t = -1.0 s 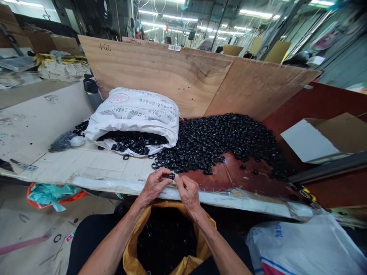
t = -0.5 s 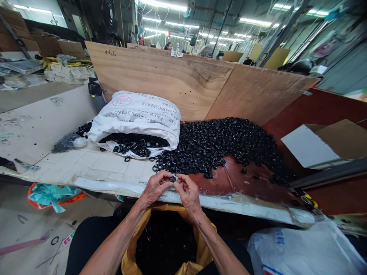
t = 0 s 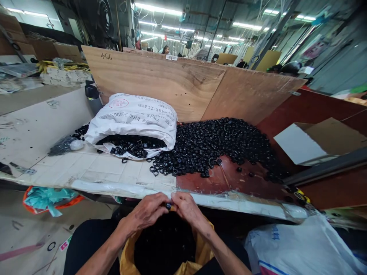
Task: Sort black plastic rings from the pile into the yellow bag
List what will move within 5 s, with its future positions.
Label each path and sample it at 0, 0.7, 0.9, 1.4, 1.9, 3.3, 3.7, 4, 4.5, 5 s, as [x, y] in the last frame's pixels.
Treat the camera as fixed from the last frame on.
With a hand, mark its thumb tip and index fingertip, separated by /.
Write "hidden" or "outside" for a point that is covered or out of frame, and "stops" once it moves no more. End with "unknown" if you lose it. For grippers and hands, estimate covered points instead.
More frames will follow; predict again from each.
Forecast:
black plastic ring: hidden [155, 176] [158, 175] [160, 178] [159, 180] [164, 181] [165, 181] [166, 182] [164, 179] [164, 179]
left hand: [166, 205]/[169, 201] [158, 178]/[159, 175] [159, 178]/[159, 172] [163, 181]/[165, 176] [161, 181]/[164, 175] [163, 184]/[165, 178] [164, 184]/[167, 179] [164, 184]/[168, 180] [163, 181]/[165, 176] [163, 181]/[165, 176]

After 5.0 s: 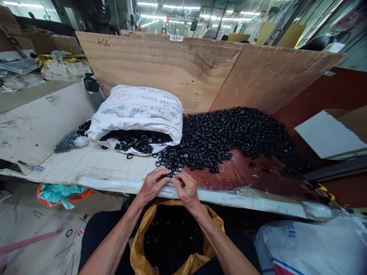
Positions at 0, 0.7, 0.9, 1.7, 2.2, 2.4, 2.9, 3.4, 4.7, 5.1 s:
black plastic ring: [171, 176] [166, 196] hidden hidden hidden hidden hidden hidden hidden hidden
left hand: [170, 178]/[172, 173] [175, 198]/[174, 196] [175, 177]/[176, 173] [175, 179]/[176, 172] [177, 176]/[176, 174] [177, 178]/[176, 177] [178, 178]/[179, 173] [181, 174]/[177, 169] [177, 177]/[176, 172] [177, 177]/[177, 173]
right hand: [174, 178]/[173, 181] [183, 184]/[187, 191] [192, 171]/[192, 167] [181, 178]/[182, 177] [182, 177]/[183, 173] [182, 177]/[183, 173] [181, 177]/[180, 173] [178, 170]/[178, 168] [180, 174]/[178, 173] [180, 174]/[180, 168]

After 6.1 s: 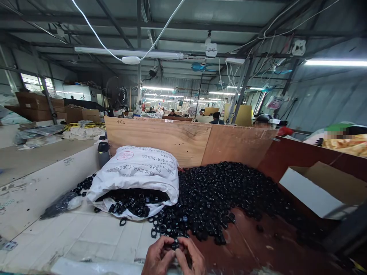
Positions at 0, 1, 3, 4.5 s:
black plastic ring: [175, 244] outside hidden hidden
left hand: [175, 252]/[175, 247] outside [165, 244]/[168, 237] [164, 253]/[167, 240]
right hand: [180, 248]/[176, 247] [180, 267]/outside [204, 261]/[199, 252] [184, 249]/[181, 242]

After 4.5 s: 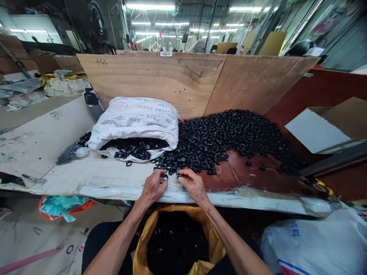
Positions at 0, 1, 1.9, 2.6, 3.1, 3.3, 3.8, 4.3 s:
black plastic ring: [164, 177] [168, 179] [169, 178] [166, 178] [166, 178] [167, 179] [168, 192] [171, 205]
left hand: [164, 181]/[165, 174] [166, 183]/[168, 178] [167, 182]/[169, 179] [166, 181]/[167, 177] [165, 182]/[167, 178] [166, 182]/[168, 178] [169, 196]/[171, 191] [171, 209]/[173, 204]
right hand: [179, 179]/[177, 174] [170, 179]/[169, 180] [169, 177]/[170, 179] [169, 181]/[169, 185] [171, 181]/[169, 183] [171, 181]/[169, 180] [173, 191]/[171, 194] [176, 205]/[174, 209]

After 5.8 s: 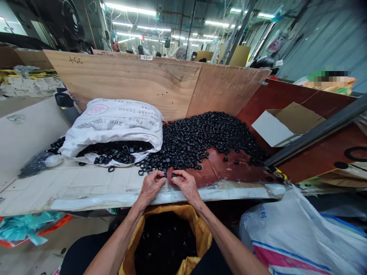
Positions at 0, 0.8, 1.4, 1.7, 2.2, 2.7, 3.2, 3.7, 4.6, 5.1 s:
black plastic ring: [174, 176] [167, 180] [166, 177] [168, 180] [166, 194] hidden hidden hidden hidden hidden
black plastic ring: hidden hidden hidden hidden hidden [155, 174] [161, 178] [151, 178] [165, 178] [164, 179]
left hand: [165, 179]/[164, 178] [168, 182]/[168, 178] [167, 182]/[166, 177] [169, 185]/[168, 179] [166, 199]/[166, 193] [156, 178]/[156, 173] [161, 182]/[163, 175] [152, 179]/[154, 174] [162, 181]/[163, 176] [163, 183]/[165, 178]
right hand: [174, 178]/[173, 173] [171, 178]/[169, 177] [170, 180]/[169, 181] [170, 183]/[169, 182] [169, 194]/[169, 197] [179, 175]/[179, 169] [174, 175]/[173, 173] [164, 184]/[160, 180] [168, 182]/[167, 177] [167, 182]/[166, 178]

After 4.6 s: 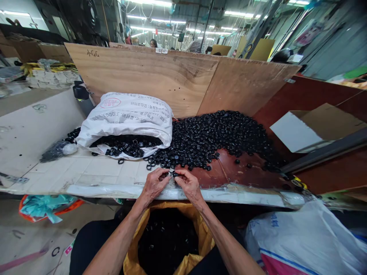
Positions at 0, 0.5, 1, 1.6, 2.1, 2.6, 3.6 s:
black plastic ring: [173, 174] [172, 175] [172, 176] [171, 176] [172, 188] [170, 212] hidden
left hand: [169, 177]/[170, 172] [171, 179]/[173, 174] [170, 180]/[173, 175] [170, 179]/[172, 176] [173, 191]/[173, 187] [167, 208]/[169, 203] [165, 180]/[166, 174]
right hand: [176, 178]/[175, 173] [175, 178]/[174, 174] [174, 179]/[172, 176] [173, 178]/[172, 181] [177, 187]/[175, 188] [173, 197]/[176, 203] [171, 179]/[166, 175]

